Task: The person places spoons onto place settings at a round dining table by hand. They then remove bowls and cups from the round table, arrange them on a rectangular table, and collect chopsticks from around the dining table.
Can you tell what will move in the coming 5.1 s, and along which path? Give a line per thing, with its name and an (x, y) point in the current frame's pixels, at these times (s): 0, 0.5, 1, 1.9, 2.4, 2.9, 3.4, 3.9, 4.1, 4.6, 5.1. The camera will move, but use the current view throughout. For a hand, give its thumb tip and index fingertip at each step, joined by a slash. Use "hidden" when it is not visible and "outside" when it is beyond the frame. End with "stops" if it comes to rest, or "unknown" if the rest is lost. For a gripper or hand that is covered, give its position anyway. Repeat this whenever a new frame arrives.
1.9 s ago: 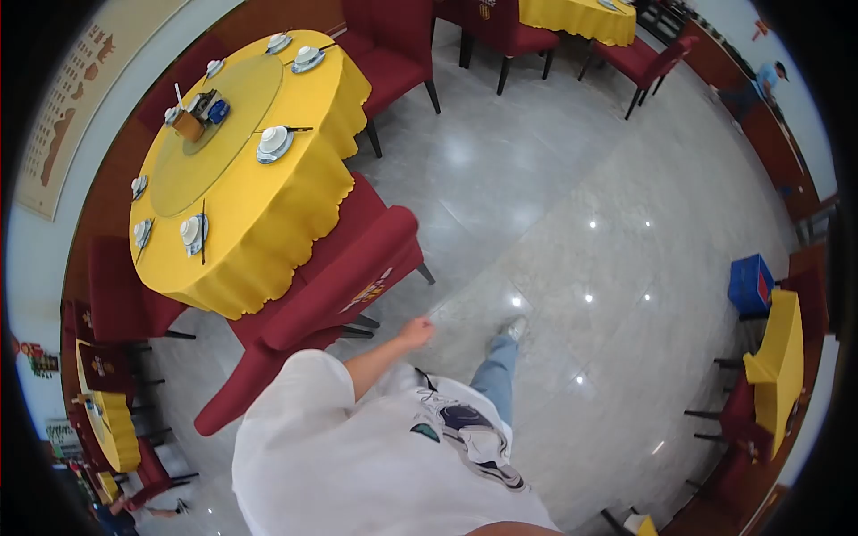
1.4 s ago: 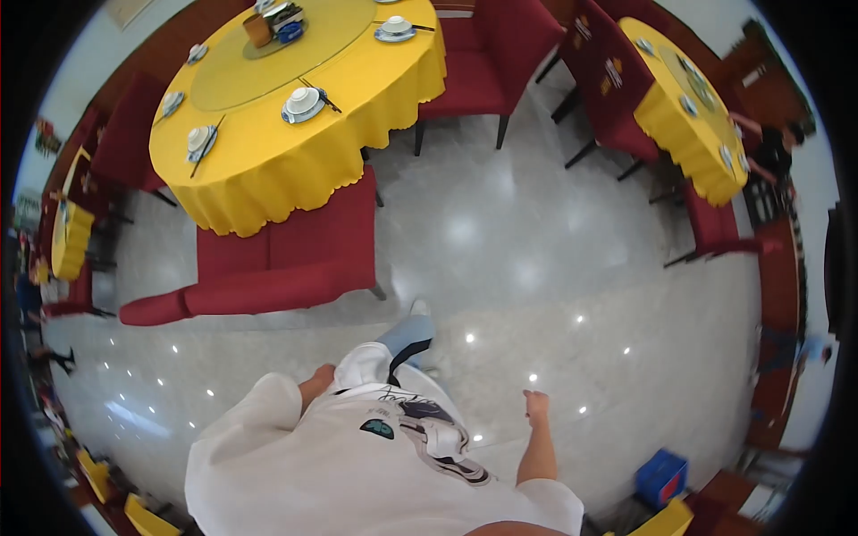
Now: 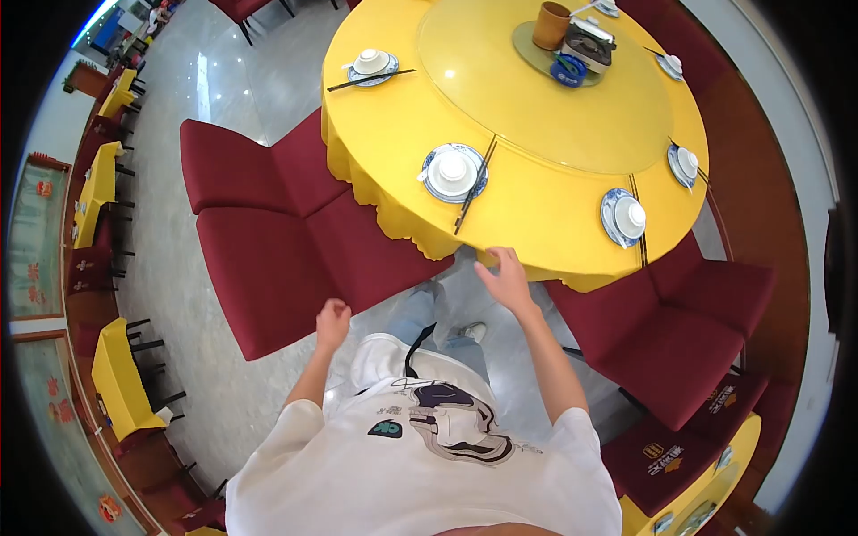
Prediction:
blue-rimmed bowl with white cup inside: (371, 62) (371, 62) (372, 61) (378, 57) (378, 95) (392, 308) (344, 443) (243, 480) (203, 453) (163, 444) (131, 428)
blue-rimmed bowl with white cup inside: (452, 170) (452, 169) (451, 175) (439, 167) (475, 192) (509, 320) (418, 422) (232, 452) (198, 424) (137, 403) (119, 392)
left hand: (347, 306)/(342, 304) (351, 73)/(347, 83) (371, 54)/(357, 71) (385, 50)/(364, 58) (367, 89)/(380, 91) (381, 306)/(393, 284) (333, 450)/(338, 420) (237, 485)/(237, 467) (198, 459)/(199, 444) (159, 448)/(164, 441) (128, 431)/(133, 426)
right hand: (481, 268)/(493, 254) (446, 167)/(475, 160) (440, 171)/(469, 162) (428, 164)/(461, 155) (484, 179)/(482, 173) (529, 315)/(491, 290) (419, 430)/(389, 399) (216, 450)/(222, 445) (185, 421)/(192, 419) (128, 400)/(137, 402) (113, 390)/(120, 389)

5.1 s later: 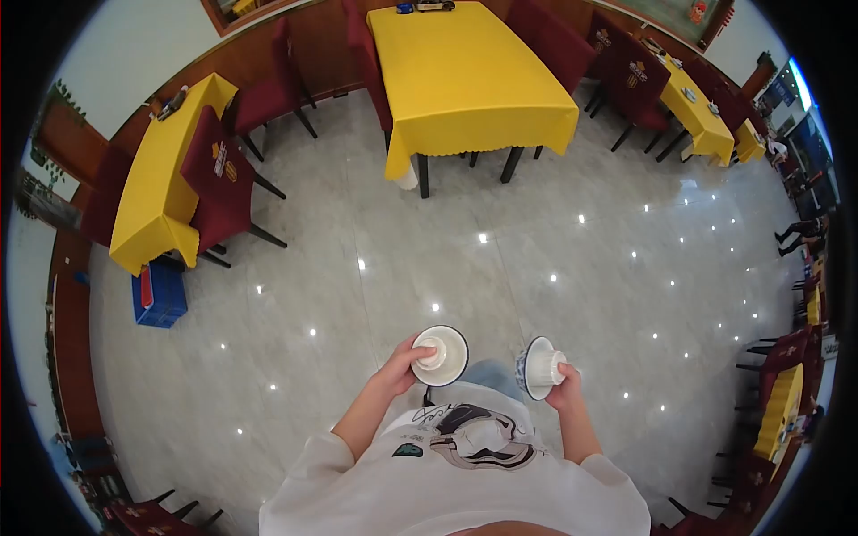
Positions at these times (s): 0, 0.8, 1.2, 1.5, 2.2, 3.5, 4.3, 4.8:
blue-rimmed bowl with white cup inside: (438, 355) (428, 96) (419, 47) (417, 39) (419, 44) hidden hidden hidden
blue-rimmed bowl with white cup inside: (542, 367) (482, 80) (457, 42) (444, 33) (447, 31) hidden hidden hidden
left hand: (433, 349)/(439, 337) (423, 86)/(423, 93) (421, 40)/(411, 49) (420, 32)/(411, 41) (414, 41)/(403, 50) (597, 266)/(599, 268) (693, 387)/(693, 380) (722, 426)/(722, 420)
right hand: (559, 365)/(542, 347) (488, 77)/(486, 83) (458, 38)/(464, 47) (444, 31)/(452, 39) (460, 41)/(469, 47) (576, 419)/(568, 420) (649, 497)/(643, 498) (696, 500)/(693, 501)

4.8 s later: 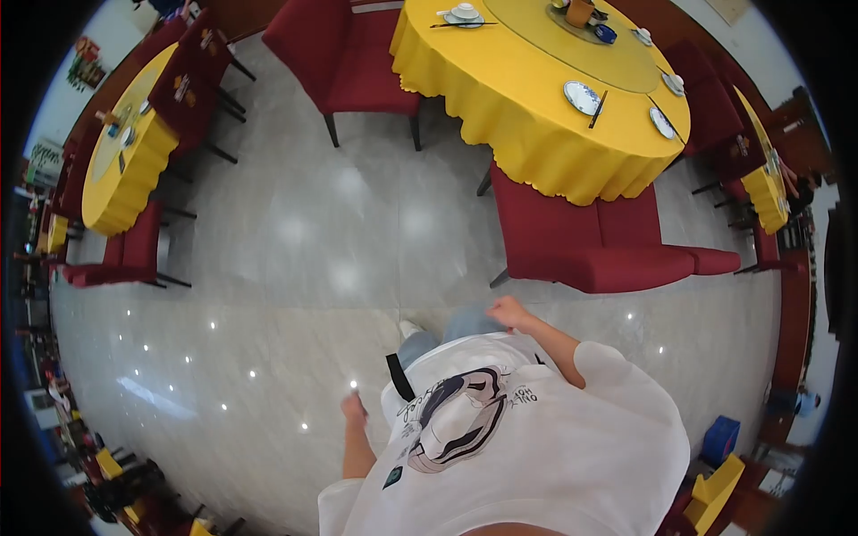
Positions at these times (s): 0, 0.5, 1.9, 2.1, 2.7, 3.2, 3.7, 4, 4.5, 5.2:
blue-rimmed bowl with white cup inside: (464, 12) (464, 12) (464, 12) (464, 11) (461, 7) (471, 2) (446, 9) (409, 22) (382, 119) (424, 407)
blue-rimmed bowl with white cup inside: hidden hidden outside outside outside outside outside outside (402, 56) (477, 354)
left hand: (362, 392)/(361, 402) (337, 210)/(328, 220) outside outside outside outside outside outside (403, 46)/(420, 73) (481, 355)/(481, 361)
right hand: (487, 312)/(495, 317) (486, 186)/(486, 196) outside/(477, 8) outside/(478, 8) outside/(476, 4) outside/(482, 0) outside/(454, 10) (419, 13)/(422, 22) (378, 117)/(399, 130) (415, 423)/(430, 415)

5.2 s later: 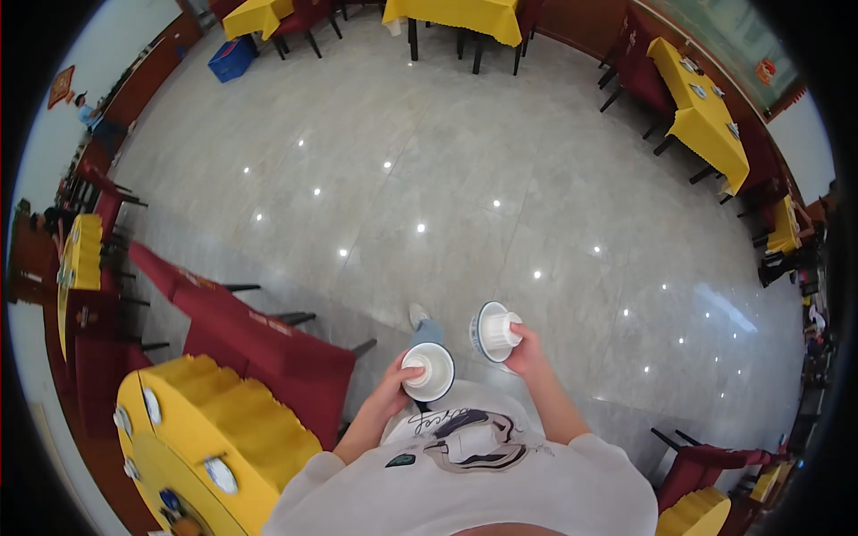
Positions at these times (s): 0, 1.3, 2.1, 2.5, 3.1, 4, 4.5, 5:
blue-rimmed bowl with white cup inside: (496, 331) (404, 3) outside outside outside outside hidden hidden
blue-rimmed bowl with white cup inside: (425, 371) (359, 10) outside outside outside outside hidden hidden
left hand: (422, 369)/(423, 350) (355, 13)/(359, 20) outside outside outside outside (425, 8)/(426, 8) (403, 56)/(410, 57)
right hand: (513, 324)/(493, 315) (413, 3)/(407, 10) outside outside outside outside outside/(390, 0) (289, 50)/(288, 47)

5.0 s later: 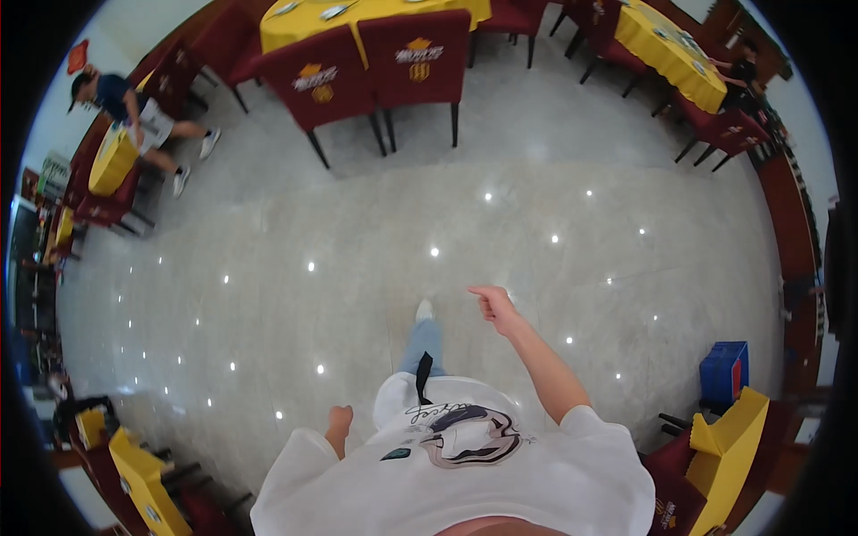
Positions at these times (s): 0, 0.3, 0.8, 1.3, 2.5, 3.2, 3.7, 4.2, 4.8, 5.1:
left hand: (349, 407)/(345, 413) (411, 231)/(404, 239) (486, 133)/(477, 140) (492, 79)/(485, 85) outside outside outside outside outside outside
right hand: (471, 290)/(488, 301) (543, 268)/(546, 281) (596, 193)/(601, 205) (593, 74)/(602, 85) (547, 2)/(554, 7) outside outside outside stops

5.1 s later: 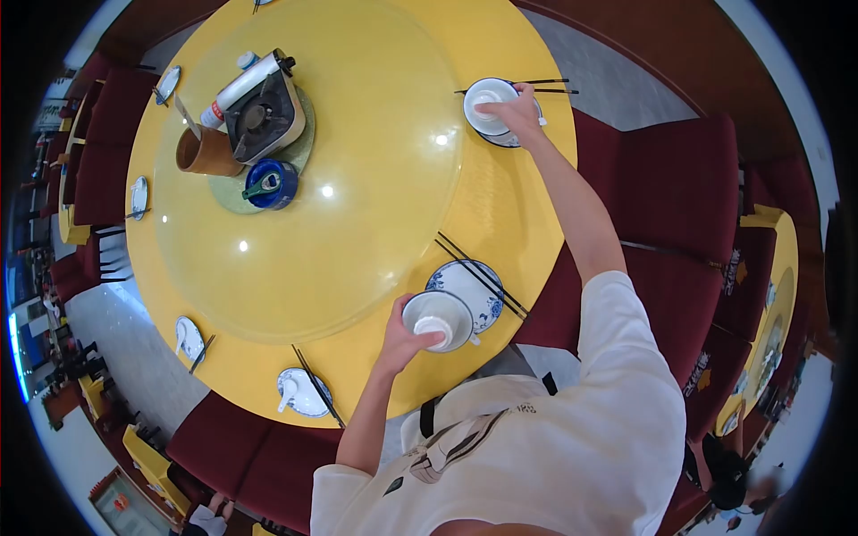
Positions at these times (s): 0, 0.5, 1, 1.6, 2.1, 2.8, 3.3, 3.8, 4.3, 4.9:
blue-rimmed bowl with white cup inside: (437, 322) (419, 401) (452, 488) outside outside outside outside outside outside outside
blue-rimmed bowl with white cup inside: (492, 106) (526, 192) (490, 417) outside outside outside outside outside stops
left hand: (443, 336)/(418, 296) (409, 421)/(408, 369) (447, 508)/(436, 465) outside outside outside outside outside outside outside
right hand: (479, 110)/(514, 90) (542, 202)/(529, 162) (504, 428)/(463, 396) outside outside outside outside outside stops

